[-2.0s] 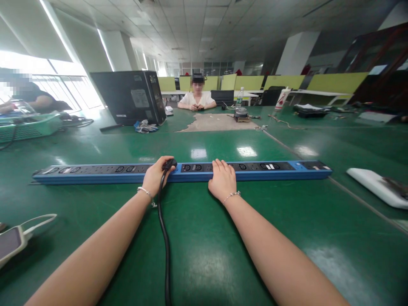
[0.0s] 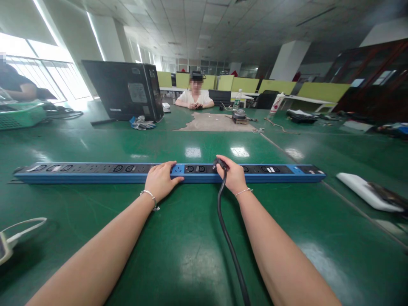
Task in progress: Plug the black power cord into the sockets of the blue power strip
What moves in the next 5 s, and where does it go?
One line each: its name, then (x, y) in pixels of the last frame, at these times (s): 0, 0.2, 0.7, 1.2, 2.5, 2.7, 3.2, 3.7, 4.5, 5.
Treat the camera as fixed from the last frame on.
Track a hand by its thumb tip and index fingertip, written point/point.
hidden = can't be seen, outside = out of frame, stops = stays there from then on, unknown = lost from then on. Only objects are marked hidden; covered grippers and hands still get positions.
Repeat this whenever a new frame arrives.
black power cord with plug: (221, 164) (219, 167) (213, 172) (214, 173) (260, 170) (260, 169) (299, 160) (291, 165) (289, 167) (294, 167)
left hand: (182, 177)/(176, 163) (182, 177)/(176, 163) (182, 177)/(176, 163) (194, 184)/(198, 169) (191, 184)/(198, 169) stops
right hand: (217, 165)/(215, 157) (217, 167)/(213, 159) (211, 171)/(207, 162) (213, 168)/(209, 160) (257, 170)/(253, 163) (258, 170)/(254, 162) (300, 161)/(301, 154) (294, 165)/(291, 160) (290, 169)/(287, 163) unknown

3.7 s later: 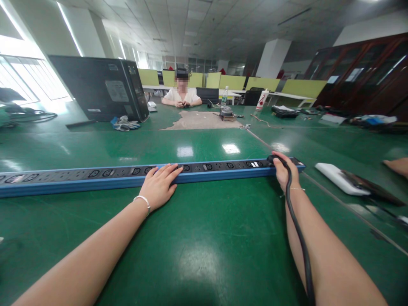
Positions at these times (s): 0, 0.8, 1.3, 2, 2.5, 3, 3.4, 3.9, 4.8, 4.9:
black power cord with plug: (273, 159) (272, 161) (276, 160) (282, 158) (280, 160) (274, 159) (274, 159) (273, 159) stops

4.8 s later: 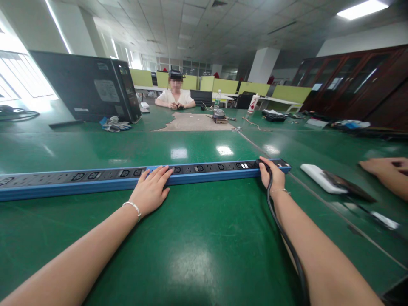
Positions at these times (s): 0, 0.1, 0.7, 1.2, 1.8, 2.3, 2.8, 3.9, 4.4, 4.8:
black power cord with plug: (261, 163) (261, 163) (236, 162) (233, 165) (197, 163) (189, 165) (191, 167) (193, 172) (191, 172) (184, 156)
left hand: (167, 187)/(173, 171) (168, 187)/(173, 171) (168, 187)/(173, 171) (168, 187)/(173, 171) (170, 189)/(174, 171) (170, 190)/(174, 171) (170, 189)/(174, 171) (185, 181)/(189, 164) (188, 170)/(192, 167) (184, 157)/(182, 149)
right hand: (261, 165)/(260, 159) (263, 162)/(263, 157) (237, 161)/(234, 157) (232, 167)/(230, 160) (199, 163)/(197, 158) (189, 165)/(186, 159) (189, 165)/(185, 159) (193, 178)/(191, 160) (194, 175)/(194, 163) (194, 178)/(194, 164)

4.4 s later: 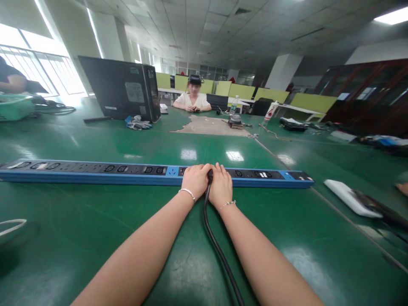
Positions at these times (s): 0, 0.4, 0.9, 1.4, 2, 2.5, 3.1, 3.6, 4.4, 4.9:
black power cord with plug: (210, 175) (205, 159) (166, 166) (169, 168) (170, 173) (148, 156) (131, 166) (132, 169) (170, 166) (169, 168)
left hand: (208, 172)/(211, 170) (206, 160)/(204, 152) (169, 169)/(168, 162) (173, 169)/(172, 162) (175, 173)/(175, 167) (153, 159)/(148, 151) (136, 169)/(135, 162) (136, 172)/(136, 164) (174, 169)/(172, 161) (174, 170)/(171, 163)

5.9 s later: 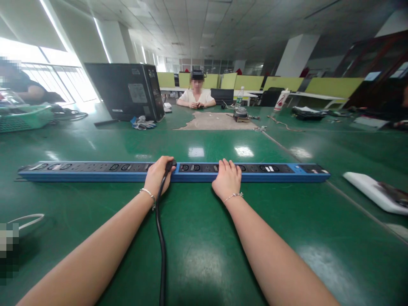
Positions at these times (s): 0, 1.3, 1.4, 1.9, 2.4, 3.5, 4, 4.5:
black power cord with plug: (170, 165) (204, 162) (204, 162) (208, 167) (207, 171) (213, 164) (262, 161) (257, 164)
left hand: (173, 165)/(172, 158) (207, 165)/(204, 158) (208, 165)/(205, 158) (210, 169)/(210, 163) (202, 176)/(204, 161) (200, 182)/(201, 165) stops
right hand: (219, 174)/(220, 161) (218, 174)/(218, 161) (218, 174)/(218, 161) (218, 174)/(218, 161) (210, 174)/(202, 159) (212, 166)/(205, 157) (263, 164)/(261, 156) (258, 167)/(253, 160)

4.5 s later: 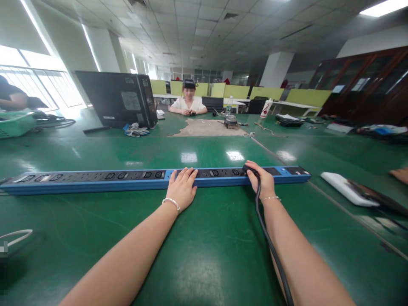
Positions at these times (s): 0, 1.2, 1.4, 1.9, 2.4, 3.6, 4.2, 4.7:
black power cord with plug: (249, 168) (276, 160) (284, 166) (279, 168) (277, 170) (285, 169) (289, 167) (279, 168)
right hand: (250, 172)/(245, 165) (279, 165)/(276, 158) (288, 167)/(285, 162) (282, 169)/(280, 164) (278, 172)/(274, 166) (287, 170)/(283, 166) (294, 167)/(291, 163) (282, 168)/(279, 164)

